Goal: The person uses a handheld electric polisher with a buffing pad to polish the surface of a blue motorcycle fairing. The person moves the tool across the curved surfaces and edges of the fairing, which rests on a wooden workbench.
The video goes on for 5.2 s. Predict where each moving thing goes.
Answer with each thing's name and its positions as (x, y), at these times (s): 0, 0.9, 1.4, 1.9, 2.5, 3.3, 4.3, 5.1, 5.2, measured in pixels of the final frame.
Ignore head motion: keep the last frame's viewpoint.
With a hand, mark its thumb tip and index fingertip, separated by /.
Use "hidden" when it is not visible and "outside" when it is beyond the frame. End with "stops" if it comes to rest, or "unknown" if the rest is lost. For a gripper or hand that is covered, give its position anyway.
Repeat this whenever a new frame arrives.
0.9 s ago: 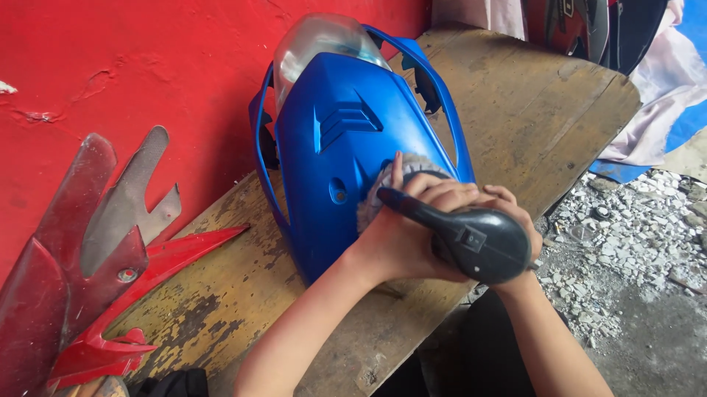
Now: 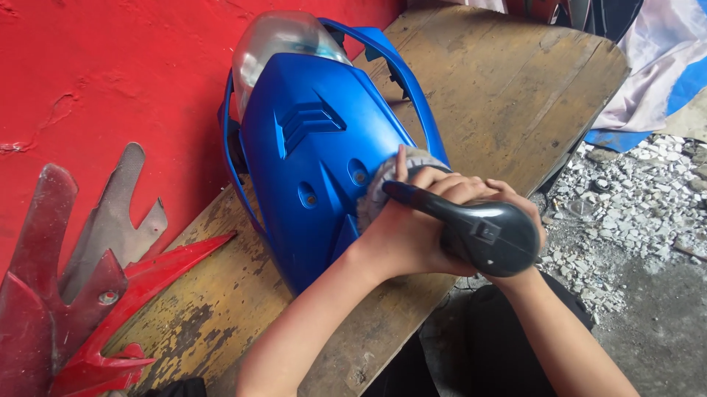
black electric polisher with buffing pad: (466, 223) (473, 212) (487, 194) (498, 181) (447, 154) (384, 146) (338, 151) (315, 169) (309, 160)
left hand: (480, 272)/(485, 190) (493, 265)/(497, 187) (505, 245)/(511, 174) (512, 234)/(519, 165) (458, 205)/(461, 129) (406, 201)/(397, 124) (362, 203)/(341, 124) (334, 220)/(306, 137) (328, 209)/(298, 125)
right hand: (457, 228)/(493, 199) (464, 222)/(505, 189) (480, 205)/(517, 173) (487, 197)/(508, 158) (446, 177)/(490, 120) (392, 182)/(421, 104) (347, 178)/(363, 116) (332, 201)/(324, 139) (325, 188)/(321, 126)

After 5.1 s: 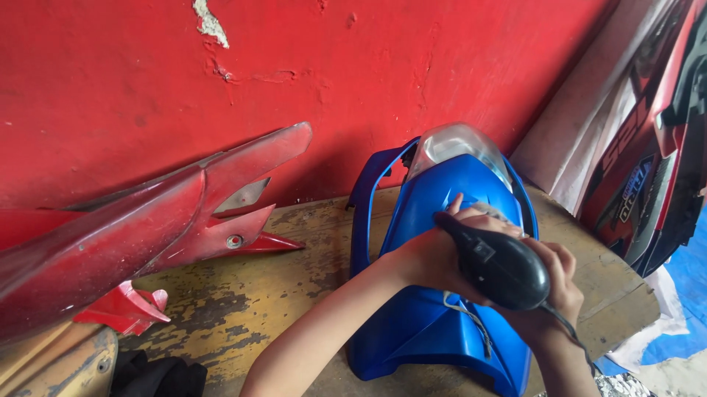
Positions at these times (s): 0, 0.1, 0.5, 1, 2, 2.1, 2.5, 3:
black electric polisher with buffing pad: (494, 256) (490, 245) (492, 252) (458, 240) (413, 219) (417, 226) (402, 217) (373, 234)
left hand: (489, 307)/(514, 231) (487, 294)/(512, 218) (486, 298)/(513, 222) (461, 286)/(480, 210) (428, 261)/(433, 189) (429, 268)/(435, 193) (418, 260)/(417, 188) (391, 275)/(389, 206)
right hand: (478, 286)/(521, 240) (477, 272)/(522, 228) (474, 278)/(516, 232) (447, 276)/(483, 216) (406, 256)/(433, 193) (406, 266)/(434, 200) (398, 254)/(421, 191) (375, 268)/(391, 209)

